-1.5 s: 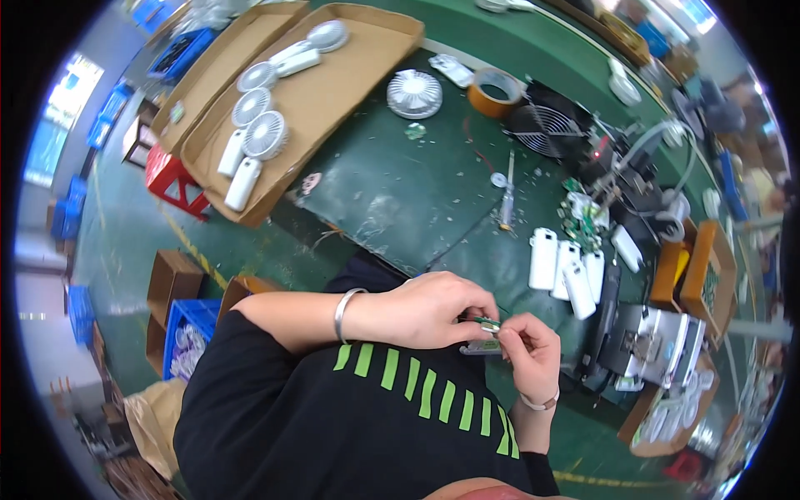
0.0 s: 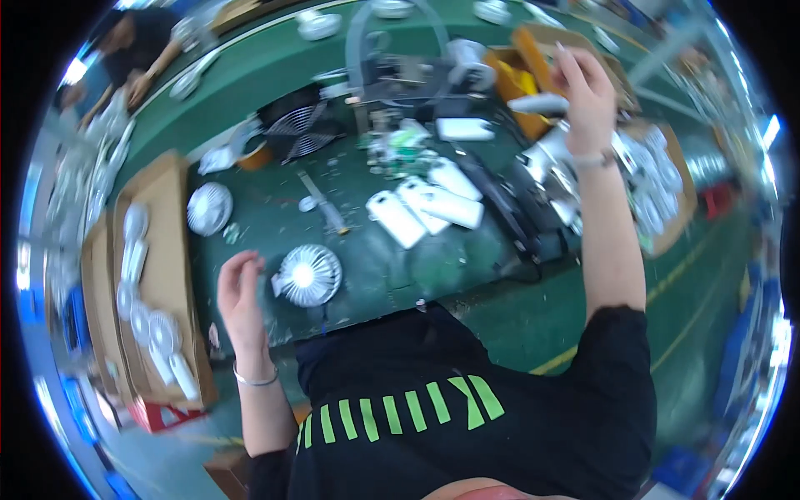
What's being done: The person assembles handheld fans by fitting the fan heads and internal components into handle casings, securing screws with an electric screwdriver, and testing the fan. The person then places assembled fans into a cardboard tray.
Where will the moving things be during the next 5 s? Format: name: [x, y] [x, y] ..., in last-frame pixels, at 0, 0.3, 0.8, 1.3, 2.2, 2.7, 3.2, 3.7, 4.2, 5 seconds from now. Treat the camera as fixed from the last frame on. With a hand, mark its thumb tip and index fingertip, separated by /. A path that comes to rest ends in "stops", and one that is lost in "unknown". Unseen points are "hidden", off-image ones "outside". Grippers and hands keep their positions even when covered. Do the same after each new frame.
white fan head with wired circuit board: [309, 275] [309, 275] [309, 275] [309, 275] [309, 275] [309, 275] [338, 331] [323, 261] stops
white handle casing with green battery: [539, 104] [509, 146] stops
white handle casing with green battery: [108, 373] [108, 373] [108, 373] [108, 364] [374, 316] [381, 275] [371, 266] [351, 260] [351, 265] [352, 258]
left hand: [251, 269]/[249, 257] [205, 302]/[183, 287] [126, 364]/[124, 369] [125, 358]/[122, 373] [357, 354]/[339, 344] [263, 274]/[258, 297] [284, 281]/[294, 276] [327, 289]/[315, 274] [331, 299]/[327, 283] [338, 297]/[332, 276]
right hand: [560, 58]/[551, 58] [548, 124]/[547, 118] [439, 285]/[432, 281] [410, 294]/[407, 289] [378, 287]/[369, 277] [385, 260]/[378, 252] [374, 259]/[369, 251] [354, 282]/[354, 281] stops

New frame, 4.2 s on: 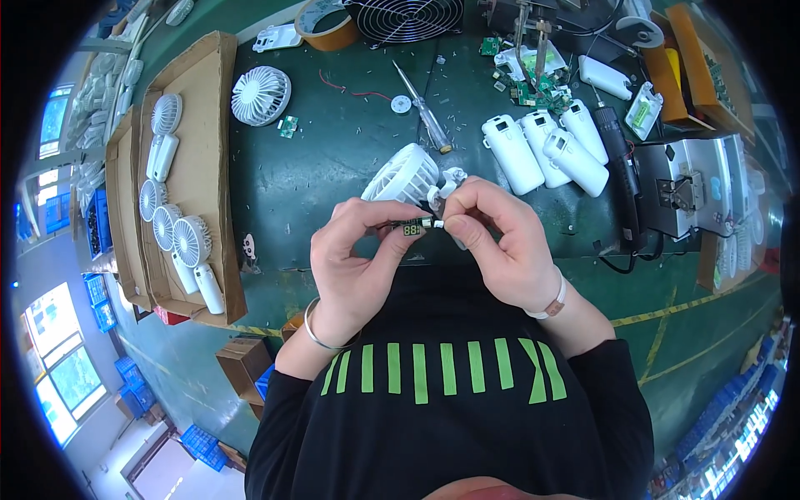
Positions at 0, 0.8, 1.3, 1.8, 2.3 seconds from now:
white fan head with wired circuit board: [402, 179] [407, 177] [692, 296] hidden hidden
white handle casing with green battery: [449, 194] [457, 187] [735, 264] hidden hidden
left hand: [412, 231]/[413, 214] [422, 232]/[423, 207] [398, 231]/[399, 212] [333, 241]/[327, 228] [188, 257]/[180, 254]
right hand: [451, 222]/[453, 224] [450, 229]/[456, 224] [773, 312]/[766, 303] [774, 207]/[769, 202] [773, 212]/[770, 201]

